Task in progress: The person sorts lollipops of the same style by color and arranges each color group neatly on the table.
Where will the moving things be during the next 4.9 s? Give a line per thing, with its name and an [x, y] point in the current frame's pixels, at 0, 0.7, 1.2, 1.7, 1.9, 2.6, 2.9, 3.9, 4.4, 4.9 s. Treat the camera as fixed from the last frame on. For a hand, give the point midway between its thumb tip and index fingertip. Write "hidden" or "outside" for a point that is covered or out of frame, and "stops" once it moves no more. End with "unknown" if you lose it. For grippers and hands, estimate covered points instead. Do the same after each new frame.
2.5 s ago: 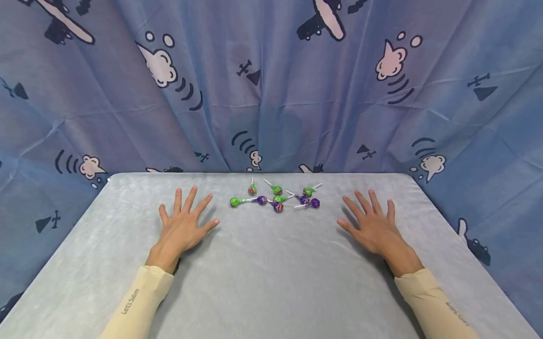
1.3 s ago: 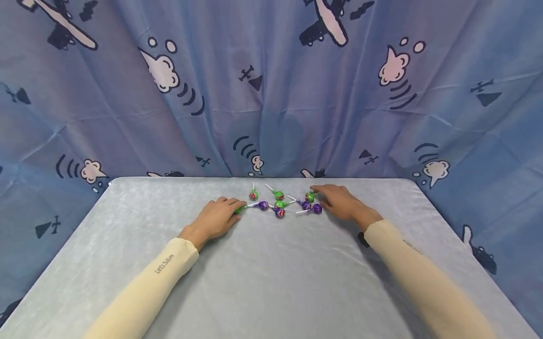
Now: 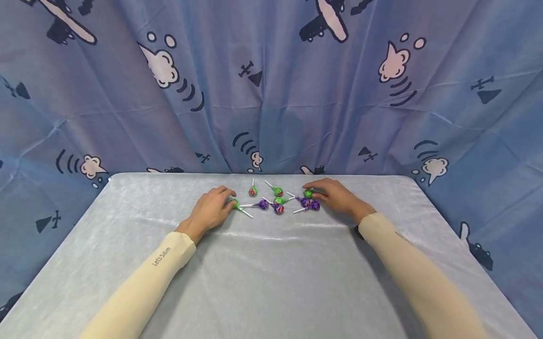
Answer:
green lollipop: [235, 204] [234, 203] [233, 204] [235, 205] [235, 205] [228, 210] [224, 217] stops
green lollipop: [309, 194] [310, 195] [322, 191] [327, 200] stops
left hand: [245, 200] [245, 204] [245, 204] [247, 204] [246, 204] [239, 210] [235, 215] stops
right hand: [316, 192] [318, 194] [330, 190] [335, 198] stops

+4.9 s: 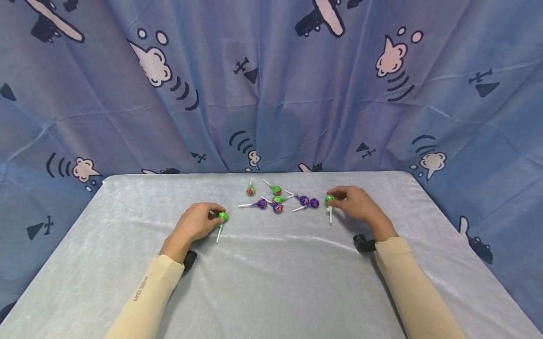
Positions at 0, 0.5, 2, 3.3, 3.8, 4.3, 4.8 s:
green lollipop: [329, 199] [324, 193] [265, 198] [241, 213] stops
right hand: [336, 198] [331, 191] [272, 197] [249, 213] stops

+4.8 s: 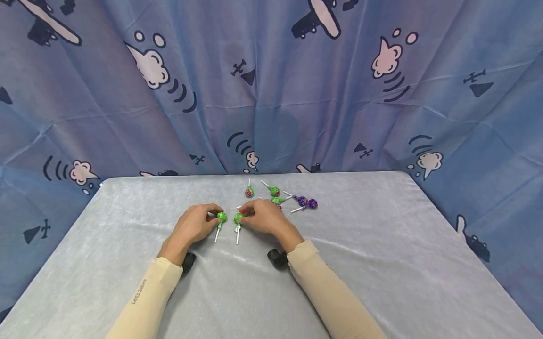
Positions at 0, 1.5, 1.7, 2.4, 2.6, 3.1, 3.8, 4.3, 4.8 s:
green lollipop: [276, 201] [276, 201] [276, 201] [276, 201] [276, 201] [276, 201] [277, 199] [277, 192] [278, 189]
right hand: [248, 216] [285, 194] [285, 195] [285, 199] [284, 200] [283, 201] [284, 199] [285, 192] [286, 189]

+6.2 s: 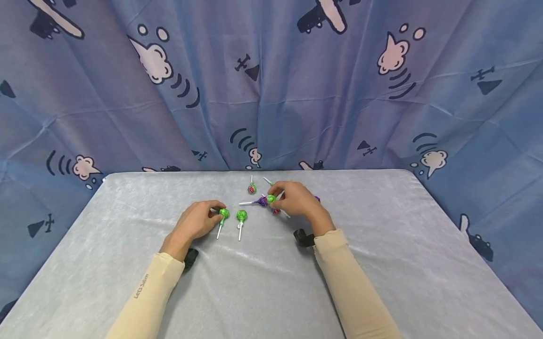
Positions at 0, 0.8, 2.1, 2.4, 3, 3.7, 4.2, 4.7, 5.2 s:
green lollipop: [271, 200] [260, 204] [261, 214] stops
right hand: [279, 200] [269, 207] [268, 215] [267, 216] [270, 215] [271, 216] [270, 215] [270, 212] [277, 202]

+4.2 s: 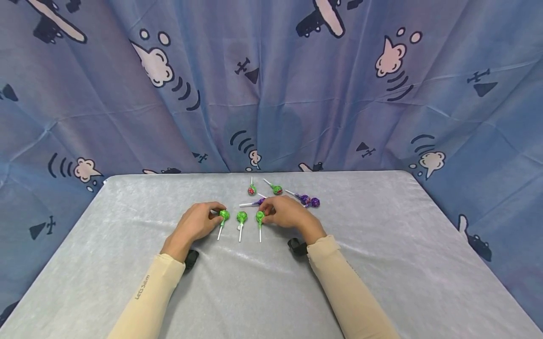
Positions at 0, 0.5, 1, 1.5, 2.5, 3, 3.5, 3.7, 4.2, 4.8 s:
right hand: [270, 216] [270, 214] [277, 203] [283, 195] [286, 192] [288, 191] [284, 191] [286, 191] [290, 192] [290, 193]

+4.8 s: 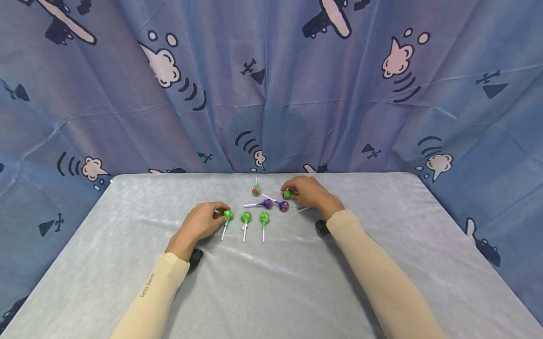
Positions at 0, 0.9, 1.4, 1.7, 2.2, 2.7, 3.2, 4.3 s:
green lollipop: [288, 195] [284, 193] [285, 189] [287, 195] [290, 204] [288, 212] stops
right hand: [295, 194] [292, 193] [293, 190] [295, 195] [298, 205] [296, 213] stops

